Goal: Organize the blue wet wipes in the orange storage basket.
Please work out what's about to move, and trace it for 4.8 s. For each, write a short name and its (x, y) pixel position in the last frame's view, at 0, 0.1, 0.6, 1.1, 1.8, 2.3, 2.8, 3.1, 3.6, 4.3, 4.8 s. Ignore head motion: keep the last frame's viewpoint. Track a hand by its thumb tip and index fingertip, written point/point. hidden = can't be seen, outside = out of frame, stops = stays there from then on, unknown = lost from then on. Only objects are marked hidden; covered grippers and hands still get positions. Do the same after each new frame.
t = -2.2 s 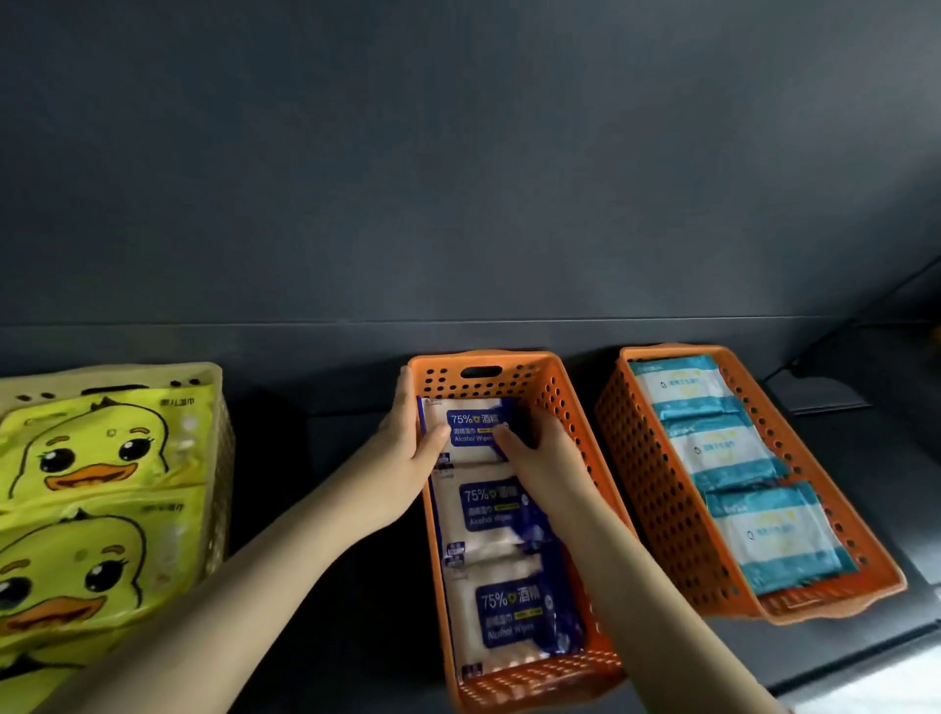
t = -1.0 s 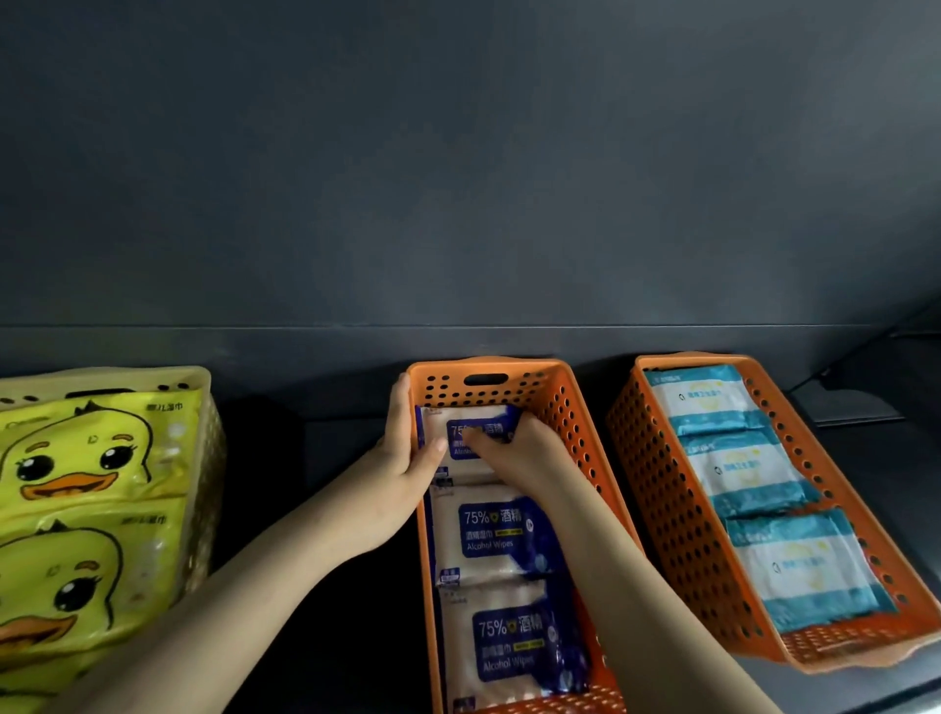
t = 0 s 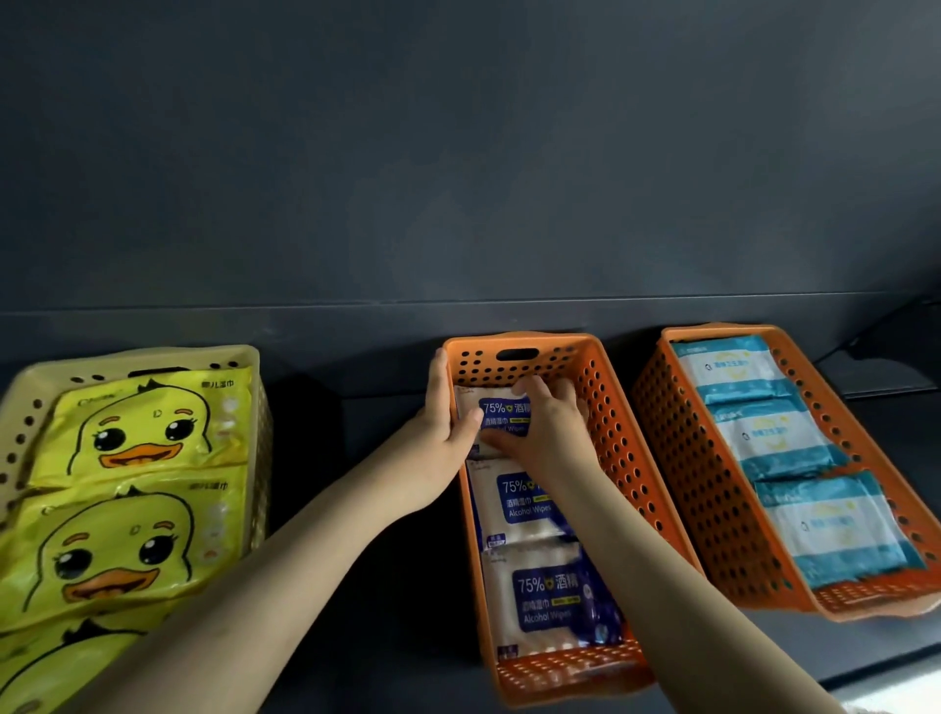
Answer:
left hand: (483, 406)/(441, 338) (484, 407)/(441, 341) (486, 404)/(446, 338) (484, 401)/(442, 334) (464, 399)/(433, 338) (462, 389)/(433, 337) (464, 394)/(431, 341) (465, 396)/(433, 341) stops
right hand: (484, 429)/(515, 384) (490, 426)/(520, 383) (518, 510)/(528, 464) (521, 492)/(553, 486) (518, 494)/(551, 505) (515, 488)/(551, 490) (544, 528)/(574, 487) (520, 515)/(545, 455) (542, 514)/(581, 465) (551, 591)/(561, 520) (527, 583)/(506, 511)

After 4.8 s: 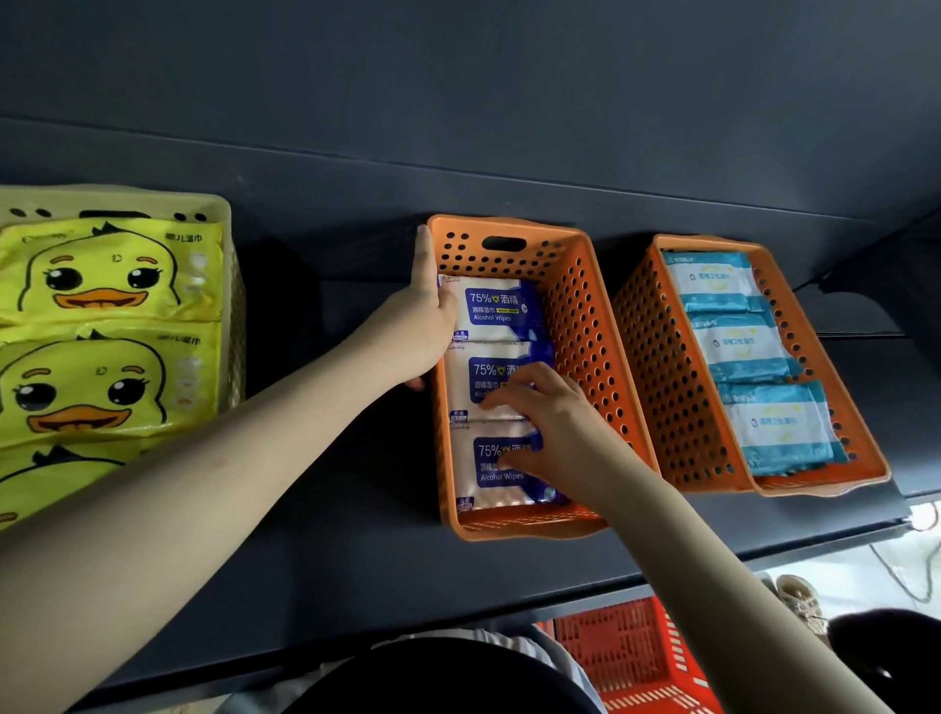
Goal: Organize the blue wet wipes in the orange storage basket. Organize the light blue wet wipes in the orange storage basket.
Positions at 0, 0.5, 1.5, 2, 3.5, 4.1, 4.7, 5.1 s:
dark blue alcohol wipes pack: (507, 462) (507, 459) (507, 461) (515, 481) stops
left hand: (457, 277)/(421, 217) (455, 278)/(422, 218) (454, 280)/(420, 215) (502, 275)/(496, 187) (677, 268)/(638, 263) (694, 264)/(683, 286) (682, 264)/(659, 276) (677, 275)/(651, 277)
right hand: (495, 456)/(481, 393) (489, 441)/(484, 364) (467, 452)/(468, 359) (630, 367)/(643, 309) (711, 255)/(674, 297) (747, 326)/(743, 292) (738, 329)/(731, 328) (723, 341)/(710, 367)

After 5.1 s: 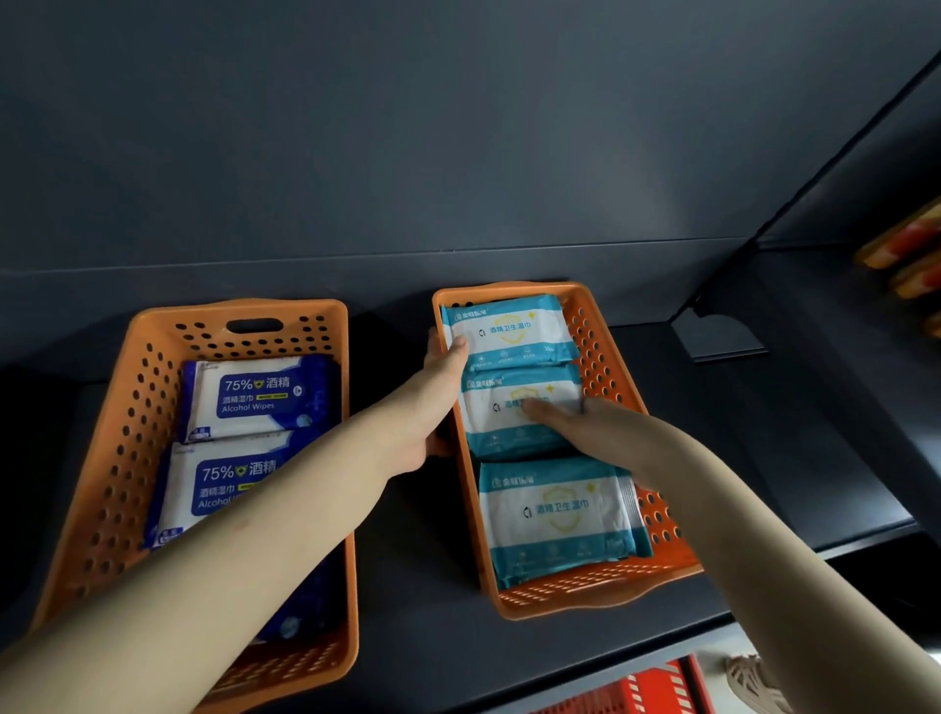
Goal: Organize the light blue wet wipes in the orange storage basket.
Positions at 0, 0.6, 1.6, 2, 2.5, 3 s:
left hand: (462, 332)/(461, 332) (460, 331)/(505, 379) (457, 337)/(506, 388) stops
right hand: (518, 404)/(531, 430) (511, 400)/(523, 435) (541, 492)/(535, 510) (549, 475)/(551, 480) (511, 482)/(500, 425) (529, 454)/(512, 418)

